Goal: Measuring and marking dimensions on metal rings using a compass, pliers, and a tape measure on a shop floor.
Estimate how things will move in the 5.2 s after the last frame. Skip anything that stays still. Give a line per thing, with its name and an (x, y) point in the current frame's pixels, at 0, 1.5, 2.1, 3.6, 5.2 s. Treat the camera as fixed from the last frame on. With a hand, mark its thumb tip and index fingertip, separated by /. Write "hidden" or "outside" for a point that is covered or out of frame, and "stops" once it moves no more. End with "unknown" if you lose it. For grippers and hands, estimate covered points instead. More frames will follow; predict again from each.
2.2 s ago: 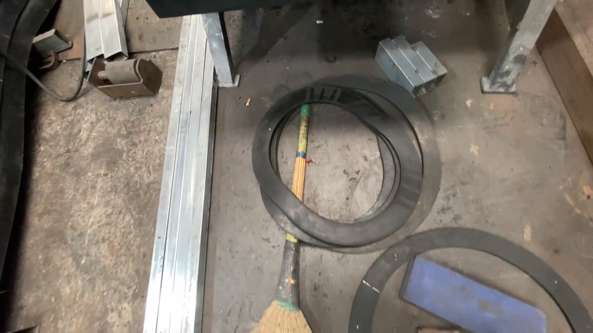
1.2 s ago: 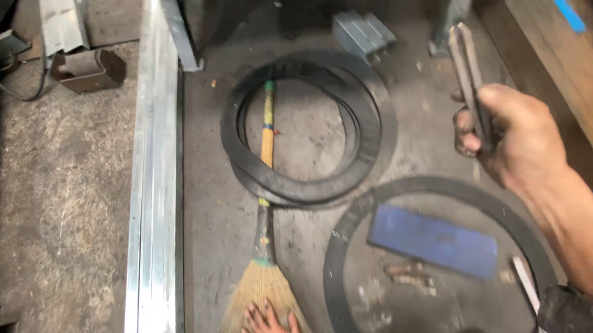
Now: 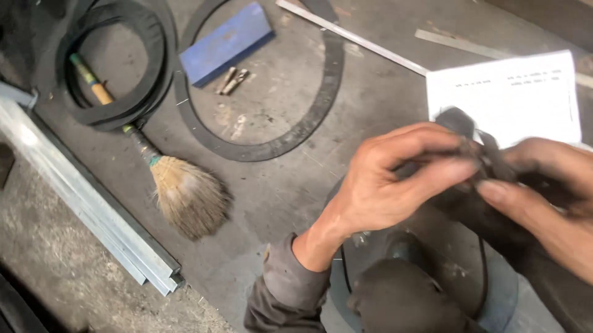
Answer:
metal divider compass: (486, 162) (508, 232) (484, 213) (582, 208) outside
left hand: (460, 170)/(469, 153) (477, 205)/(479, 206) (460, 210)/(460, 208) (582, 215)/(562, 220) outside
right hand: (477, 189)/(481, 185) (503, 210)/(498, 216) (522, 210)/(515, 224) outside outside

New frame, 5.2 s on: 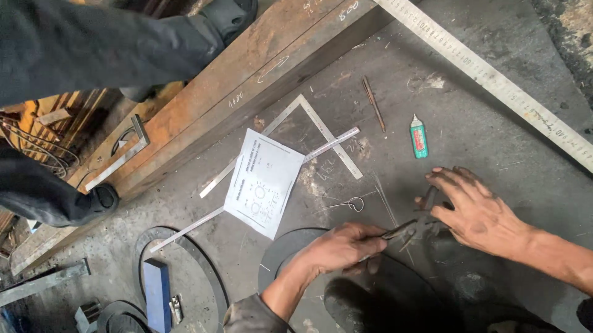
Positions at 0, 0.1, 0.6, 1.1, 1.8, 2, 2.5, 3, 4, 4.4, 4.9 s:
metal divider compass: (389, 235) (387, 234) (386, 231) (413, 254) (375, 250) (337, 256) (279, 278) (272, 275) (264, 285) (275, 285) (275, 273)
long-nose pliers: (422, 220) (419, 224) (431, 234) (401, 199) hidden hidden hidden hidden hidden hidden hidden
left hand: (382, 237)/(388, 239) (378, 240)/(383, 243) (374, 226)/(373, 231) (366, 256)/(372, 257) (333, 245)/(347, 244) (300, 256)/(314, 251) (263, 274)/(273, 269) (259, 267)/(267, 265) (244, 278)/(256, 277) (253, 276)/(266, 274) (259, 267)/(268, 266)
right hand: (449, 218)/(433, 202) (453, 231)/(432, 212) (479, 237)/(454, 206) (443, 256)/(446, 234) (384, 240)/(392, 243) (339, 248)/(351, 244) (268, 273)/(282, 273) (266, 267)/(271, 274) (278, 302)/(282, 295) (272, 281)/(281, 271) (270, 264)/(278, 265)

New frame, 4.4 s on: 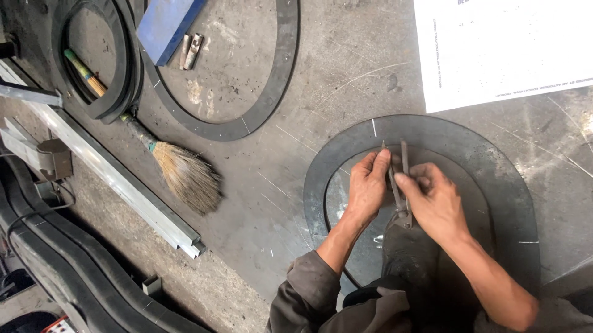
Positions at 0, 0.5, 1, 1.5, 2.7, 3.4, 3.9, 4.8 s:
metal divider compass: (399, 185) (395, 164) stops
left hand: (384, 151)/(396, 161) (376, 137)/(388, 146) (374, 133)/(386, 143) stops
right hand: (400, 177)/(412, 174) (402, 151)/(405, 158) (399, 148)/(401, 155) (398, 148)/(400, 154) (403, 151)/(404, 157) stops

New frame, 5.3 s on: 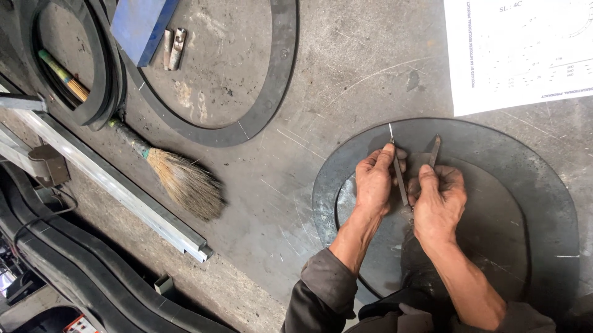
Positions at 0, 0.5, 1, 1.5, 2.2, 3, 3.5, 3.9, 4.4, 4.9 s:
right hand: (426, 167)/(428, 172) (426, 167)/(427, 173) (425, 168)/(427, 173) (425, 167)/(426, 173) (425, 167)/(425, 172) (418, 200)/(432, 186) (411, 227)/(417, 218) (419, 220)/(437, 219) (416, 222)/(432, 223) (418, 190)/(423, 181)

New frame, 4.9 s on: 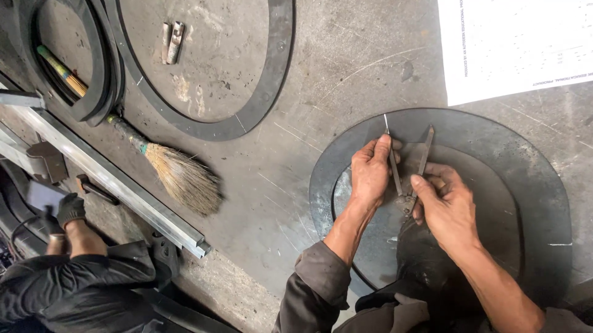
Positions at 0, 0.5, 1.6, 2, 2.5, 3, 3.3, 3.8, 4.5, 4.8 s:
left hand: (386, 137)/(399, 148) (386, 136)/(400, 148) (388, 135)/(399, 147) (387, 135)/(400, 147) (388, 134)/(399, 148) (390, 134)/(399, 147) (390, 134)/(398, 148) (390, 135)/(399, 149) (384, 135)/(400, 146) (415, 144)/(422, 156)
right hand: (414, 179)/(418, 172) (413, 177)/(418, 171) (416, 175)/(421, 168) (416, 175)/(423, 165) (417, 175)/(428, 163) (416, 177)/(428, 164) (414, 177)/(426, 164) (415, 177)/(428, 163) (419, 176)/(427, 162) (424, 175)/(423, 165)

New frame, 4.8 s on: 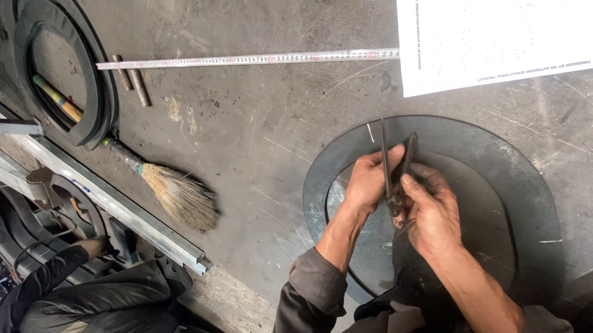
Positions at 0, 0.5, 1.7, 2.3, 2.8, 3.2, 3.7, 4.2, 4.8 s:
metal divider compass: (397, 176) (417, 181) (422, 180) (422, 175) (421, 180) stops
tape measure strip: (338, 56) (338, 56) (338, 56) (314, 44) (549, 37) outside (515, 92) (513, 95) (502, 96)
left hand: (397, 148)/(406, 159) (409, 140)/(411, 154) (413, 140)/(410, 153) (412, 137)/(409, 151) (413, 138)/(408, 154) stops
right hand: (407, 178)/(407, 168) (419, 179)/(414, 180) (456, 82)/(454, 71) (384, 49)/(379, 39) (542, 4)/(541, 42) outside (497, 120)/(497, 110) (493, 110)/(500, 104) (486, 107)/(494, 105)

